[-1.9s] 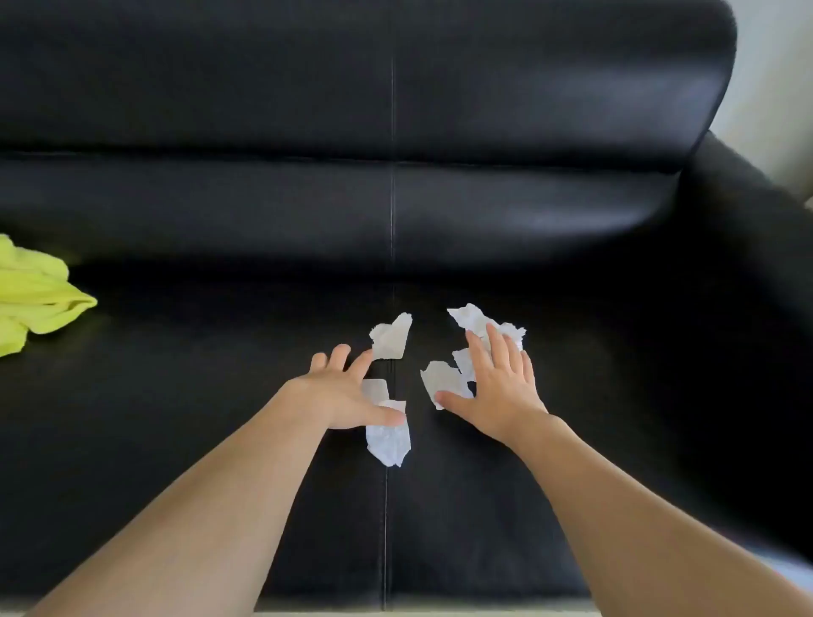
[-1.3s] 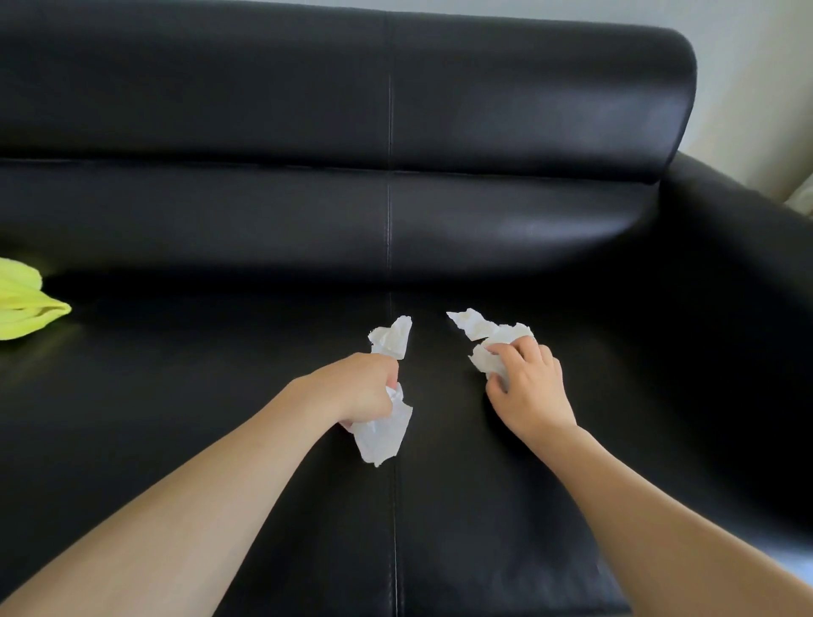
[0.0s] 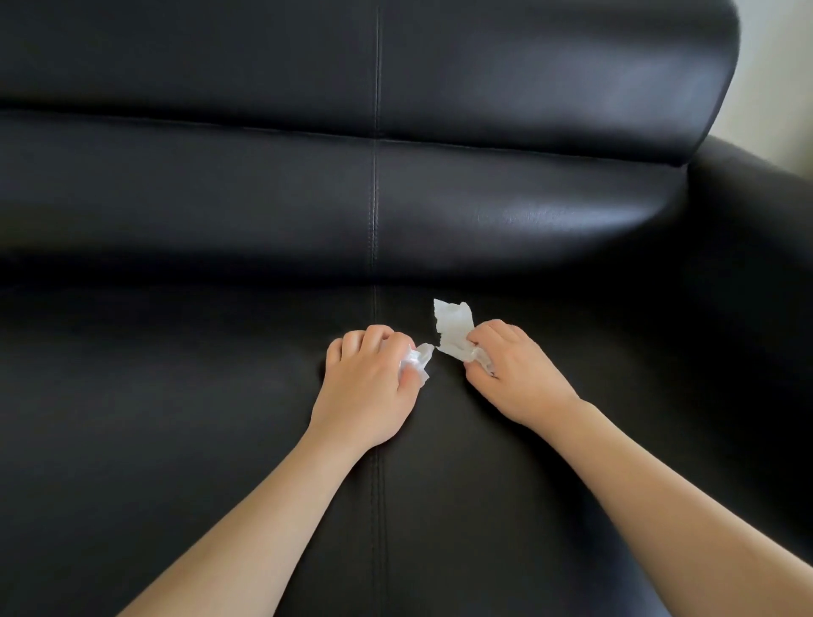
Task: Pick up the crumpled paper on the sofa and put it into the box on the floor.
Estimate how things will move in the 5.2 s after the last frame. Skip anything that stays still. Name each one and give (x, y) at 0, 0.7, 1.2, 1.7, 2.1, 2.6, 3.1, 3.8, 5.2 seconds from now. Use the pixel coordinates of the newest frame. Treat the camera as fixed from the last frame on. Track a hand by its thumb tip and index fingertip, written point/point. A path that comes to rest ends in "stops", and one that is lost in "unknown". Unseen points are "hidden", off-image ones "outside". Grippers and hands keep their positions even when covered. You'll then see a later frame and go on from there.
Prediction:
white crumpled paper scraps: (412, 361) (413, 359) (438, 365) (684, 264) hidden hidden hidden outside (803, 616)
white crumpled paper scraps: (461, 336) (482, 362) (550, 408) outside hidden hidden hidden outside outside
left hand: (404, 364)/(406, 354) (399, 361)/(401, 353) (424, 357)/(425, 366) (707, 243)/(711, 267) unknown
right hand: (472, 359)/(466, 342) (484, 364)/(477, 341) (542, 403)/(532, 402) outside/(812, 301) unknown

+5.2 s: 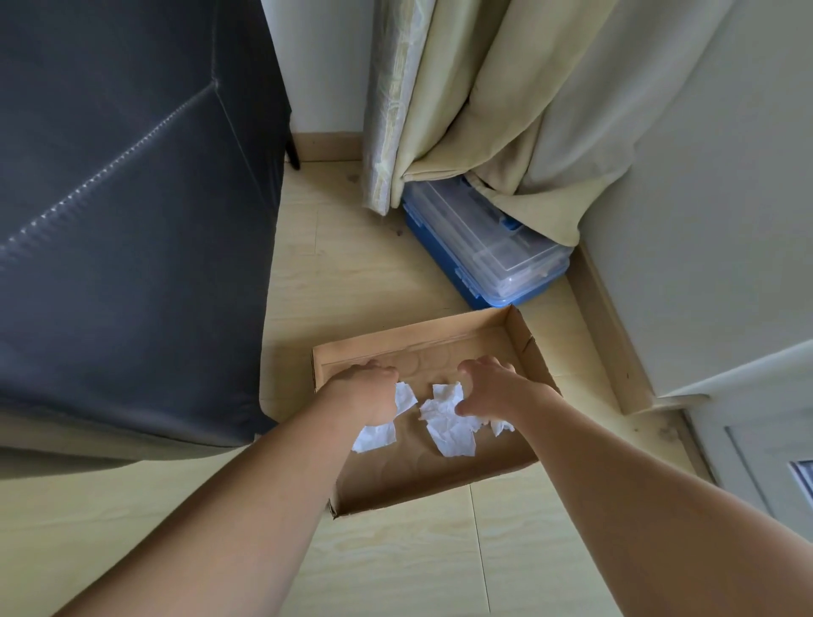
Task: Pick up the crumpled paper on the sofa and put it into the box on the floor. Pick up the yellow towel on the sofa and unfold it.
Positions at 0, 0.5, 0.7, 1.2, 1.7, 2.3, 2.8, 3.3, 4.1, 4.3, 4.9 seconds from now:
left hand: (381, 399)/(385, 385) (386, 310)/(390, 295) outside/(380, 22) unknown
right hand: (459, 409)/(458, 367) (470, 355)/(480, 316) (617, 124)/(604, 139) unknown

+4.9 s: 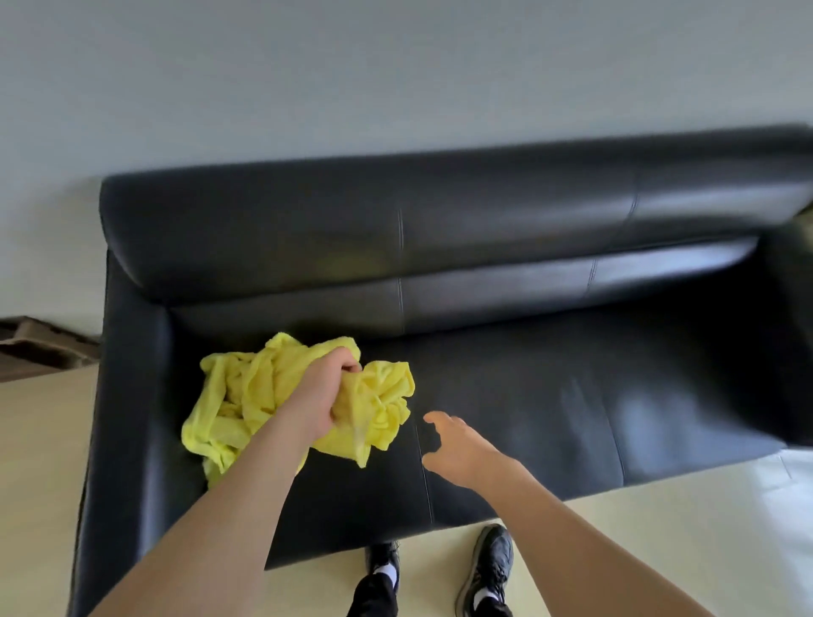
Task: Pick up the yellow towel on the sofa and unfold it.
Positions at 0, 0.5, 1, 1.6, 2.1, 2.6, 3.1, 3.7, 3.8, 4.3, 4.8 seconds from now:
yellow towel: (292, 401) (403, 405) (594, 238) hidden hidden hidden hidden hidden hidden hidden hidden
left hand: (358, 364)/(357, 374) (594, 177)/(675, 124) unknown
right hand: (427, 456)/(426, 412) (486, 354)/(474, 350) outside unknown

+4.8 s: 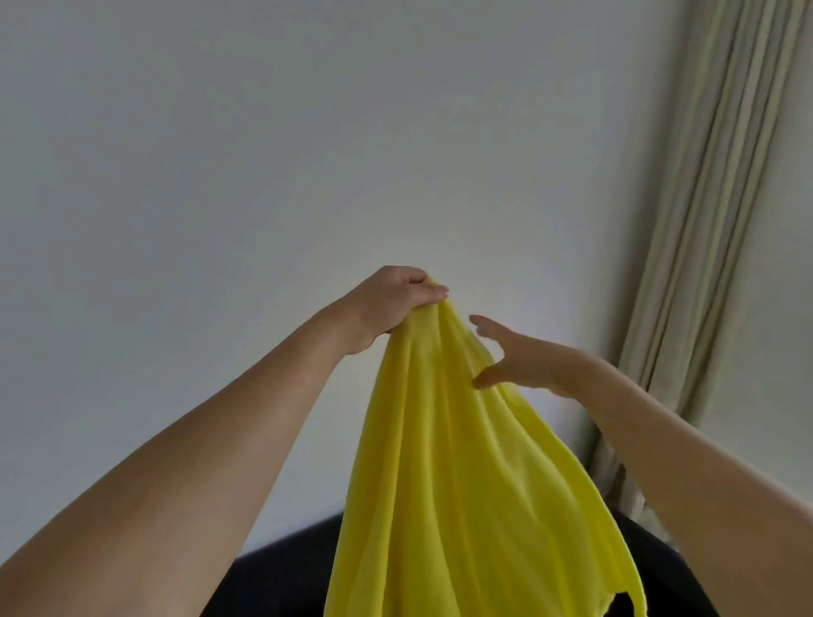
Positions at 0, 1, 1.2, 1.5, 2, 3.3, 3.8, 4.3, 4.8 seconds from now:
yellow towel: (464, 490) (416, 531) (420, 522) (375, 517) (410, 583) outside outside outside outside
left hand: (449, 292)/(442, 309) (370, 406)/(381, 393) (336, 387)/(337, 408) (292, 402)/(284, 387) (353, 418)/(363, 379) (577, 551)/(591, 552) (661, 576)/(642, 548) (657, 556)/(664, 564) outside
right hand: (476, 385)/(460, 331) (440, 329)/(429, 339) (447, 383)/(464, 378) (508, 378)/(508, 389) (490, 443)/(498, 443) (719, 521)/(713, 529) (692, 504)/(680, 512) (682, 511)/(677, 520) (620, 605)/(620, 614)

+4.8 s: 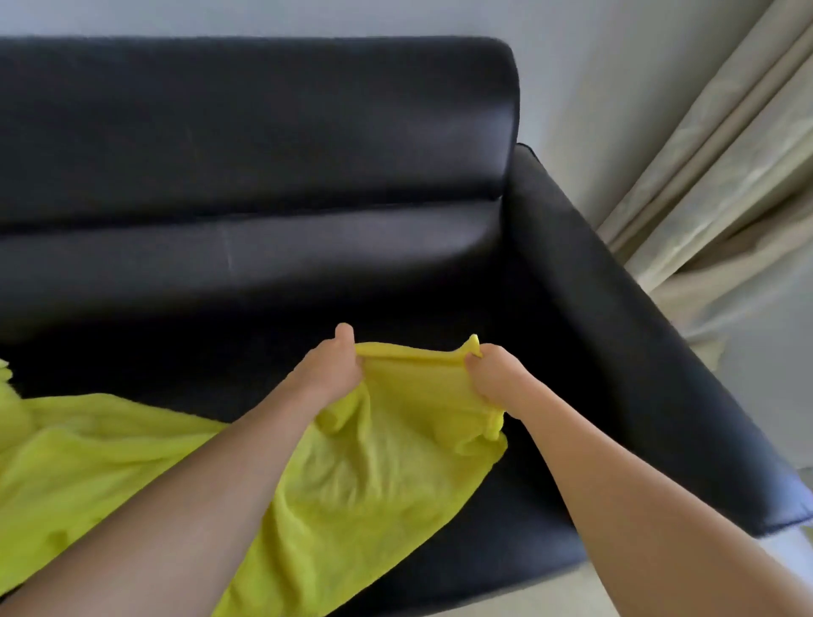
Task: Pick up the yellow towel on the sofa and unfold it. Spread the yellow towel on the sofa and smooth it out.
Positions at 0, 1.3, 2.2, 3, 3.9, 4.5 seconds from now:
yellow towel: (311, 496) (367, 444) (381, 397) (381, 396) (276, 419) (234, 441)
left hand: (355, 354)/(349, 353) (405, 378)/(400, 349) (417, 332)/(408, 310) (419, 331)/(410, 307) (369, 437)/(365, 413) (305, 395)/(308, 393)
right hand: (471, 352)/(472, 364) (440, 362)/(454, 339) (458, 320)/(466, 299) (466, 331)/(472, 309) (469, 334)/(473, 319) (420, 389)/(416, 379)

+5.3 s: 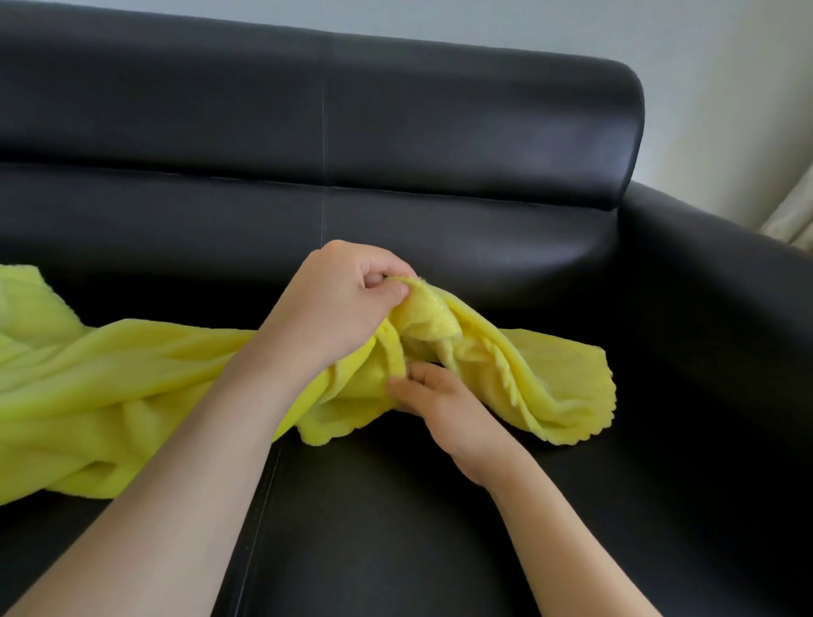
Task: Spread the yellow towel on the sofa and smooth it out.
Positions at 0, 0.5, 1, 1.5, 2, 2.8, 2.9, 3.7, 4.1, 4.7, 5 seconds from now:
yellow towel: (305, 382) (330, 401) (317, 417) (356, 355) (368, 484) (371, 470) (366, 464) (361, 481) (367, 473) (380, 463) (389, 460)
left hand: (404, 276)/(425, 280) (353, 302)/(357, 282) (462, 518)/(466, 413) (436, 347)/(451, 299) outside (467, 367)/(485, 374) (434, 338)/(454, 345) (479, 444)/(484, 459) (352, 409)/(336, 402) (416, 397)/(403, 353) (394, 365)/(376, 336)
right hand: (389, 375)/(373, 379) (589, 262)/(599, 281) (654, 301)/(639, 287) (699, 400)/(677, 407) (610, 436)/(658, 519) (586, 373)/(540, 387) (586, 386)/(551, 392) (519, 371)/(531, 350) (516, 366)/(533, 351) (533, 359)/(555, 345) (532, 357)/(550, 340)

